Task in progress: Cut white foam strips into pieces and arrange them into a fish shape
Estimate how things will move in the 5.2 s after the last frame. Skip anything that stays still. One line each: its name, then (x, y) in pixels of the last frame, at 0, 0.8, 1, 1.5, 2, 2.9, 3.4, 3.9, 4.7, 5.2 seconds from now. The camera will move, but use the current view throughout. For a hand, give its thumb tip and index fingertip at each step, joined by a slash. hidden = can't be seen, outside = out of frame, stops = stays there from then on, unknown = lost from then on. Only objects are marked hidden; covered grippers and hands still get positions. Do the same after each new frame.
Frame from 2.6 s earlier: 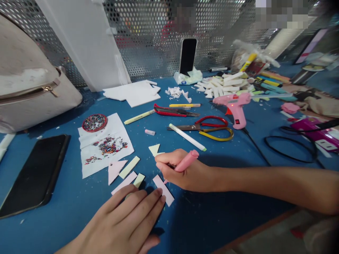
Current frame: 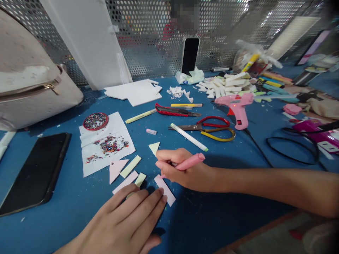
wider pink foam strip: (165, 190) (165, 191) (165, 191) (166, 191) (168, 194) (170, 197) (170, 197) (170, 197) (171, 199) (171, 199)
left hand: (164, 234)/(168, 202) (164, 233)/(167, 202) (164, 233)/(167, 202) (164, 233)/(168, 204) (164, 238)/(168, 207) (165, 243)/(169, 210) (165, 240)/(170, 210) (165, 239)/(170, 209) (163, 242)/(170, 213) (165, 242)/(171, 210)
right hand: (157, 166)/(177, 171) (152, 169)/(172, 171) (151, 170)/(172, 173) (151, 178)/(170, 175) (154, 169)/(176, 170) (156, 166)/(177, 170) (157, 166)/(177, 170) (157, 163)/(177, 168) (158, 165)/(179, 169) (158, 166)/(178, 170)

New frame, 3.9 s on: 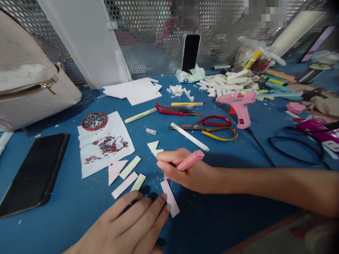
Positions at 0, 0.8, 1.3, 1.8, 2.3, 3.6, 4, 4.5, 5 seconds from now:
pink marker: (185, 164) (185, 164) (184, 164) (194, 175) (193, 166) (184, 160) stops
wider pink foam strip: (171, 198) (172, 200) (172, 201) (173, 199) (167, 188) stops
left hand: (165, 242)/(171, 211) (164, 246)/(170, 215) (166, 245)/(172, 213) (166, 247)/(171, 211) (166, 245)/(167, 203) (166, 241)/(170, 205) stops
right hand: (157, 164)/(177, 170) (158, 166)/(179, 171) (158, 167)/(179, 172) (164, 178)/(186, 179) (159, 168)/(168, 172) (156, 162)/(179, 168) (154, 164)/(178, 171) (154, 167)/(178, 171) (154, 164)/(178, 172)

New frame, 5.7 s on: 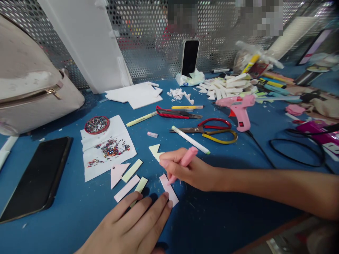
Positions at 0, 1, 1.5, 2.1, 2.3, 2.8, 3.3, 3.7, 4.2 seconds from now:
left hand: (169, 244)/(172, 208) (168, 245)/(172, 209) (164, 237)/(171, 209) (161, 230)/(173, 210) (160, 230)/(171, 207) (158, 229)/(170, 207) (159, 230)/(170, 208) (159, 227)/(170, 206) (159, 230)/(170, 208)
right hand: (158, 163)/(178, 173) (160, 156)/(177, 174) (161, 162)/(180, 176) (162, 170)/(175, 174) (163, 169)/(180, 174) (162, 171)/(182, 177) (161, 173)/(181, 179) stops

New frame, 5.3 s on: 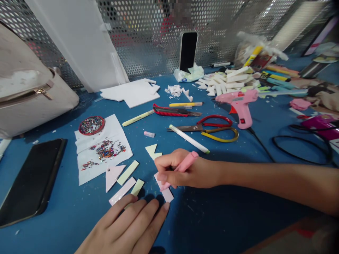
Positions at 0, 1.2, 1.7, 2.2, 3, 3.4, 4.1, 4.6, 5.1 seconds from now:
pink marker: (181, 168) (182, 164) (181, 162) (181, 161) (181, 160) stops
left hand: (158, 239)/(165, 211) (159, 243)/(165, 212) (160, 244)/(166, 211) (160, 247)/(165, 212) (161, 246)/(166, 212) (163, 245)/(166, 210) (163, 246)/(166, 210) (162, 251)/(166, 212) (164, 251)/(167, 211)
right hand: (156, 183)/(176, 186) (155, 177)/(178, 182) (155, 172)/(179, 179) (155, 173)/(179, 177) (154, 167)/(176, 172) (154, 168)/(175, 172) (154, 167)/(175, 172) stops

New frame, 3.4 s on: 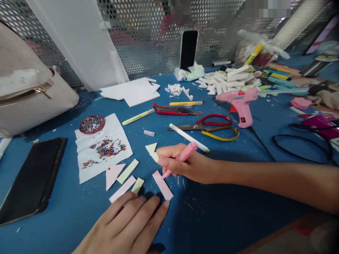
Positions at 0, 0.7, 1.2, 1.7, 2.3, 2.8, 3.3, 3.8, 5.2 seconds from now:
pink marker: (181, 158) (181, 158) (180, 159) (180, 156) (186, 157) (183, 162) (182, 164) (182, 165) (199, 144)
left hand: (163, 243)/(166, 209) (163, 244)/(166, 209) (162, 249)/(166, 211) (164, 248)/(167, 210) (164, 250)/(165, 206) (163, 247)/(164, 204) (163, 244)/(163, 203) (163, 245)/(163, 203) (155, 176)/(161, 173)
right hand: (154, 166)/(175, 170) (154, 165)/(175, 171) (154, 163)/(175, 172) (154, 163)/(174, 172) (160, 162)/(175, 177) (155, 172)/(176, 180) (156, 175)/(177, 182) (157, 180)/(178, 181) (182, 130)/(186, 157)

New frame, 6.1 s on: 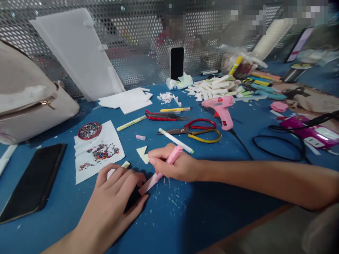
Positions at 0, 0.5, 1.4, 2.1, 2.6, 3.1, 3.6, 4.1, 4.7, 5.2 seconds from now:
pink marker: (169, 161) (170, 157) (171, 155) (169, 158) (175, 149) (177, 151) (176, 192) (171, 155) (173, 181) (179, 208)
wider pink foam strip: (150, 183) (150, 186) (151, 186) (150, 186) (154, 187) (152, 177) stops
narrow pink foam strip: (114, 188) (114, 188) (114, 188) (114, 188) (114, 188) (114, 188) (114, 187) (146, 204) (145, 199) (145, 198)
left hand: (144, 190)/(142, 187) (140, 187)/(142, 187) (140, 187)/(141, 189) (140, 187)/(141, 190) (140, 183)/(144, 184) (113, 181)/(123, 175) (105, 192)/(126, 178) (151, 219)/(147, 188) (150, 218)/(142, 184) (150, 218)/(141, 184)
right hand: (148, 161)/(165, 169) (149, 158)/(167, 166) (148, 160)/(167, 166) (148, 159)/(167, 167) (156, 141)/(166, 162) (159, 143)/(165, 163) (154, 209)/(164, 199) (149, 152)/(153, 157) (151, 183)/(157, 186) (157, 211)/(162, 212)

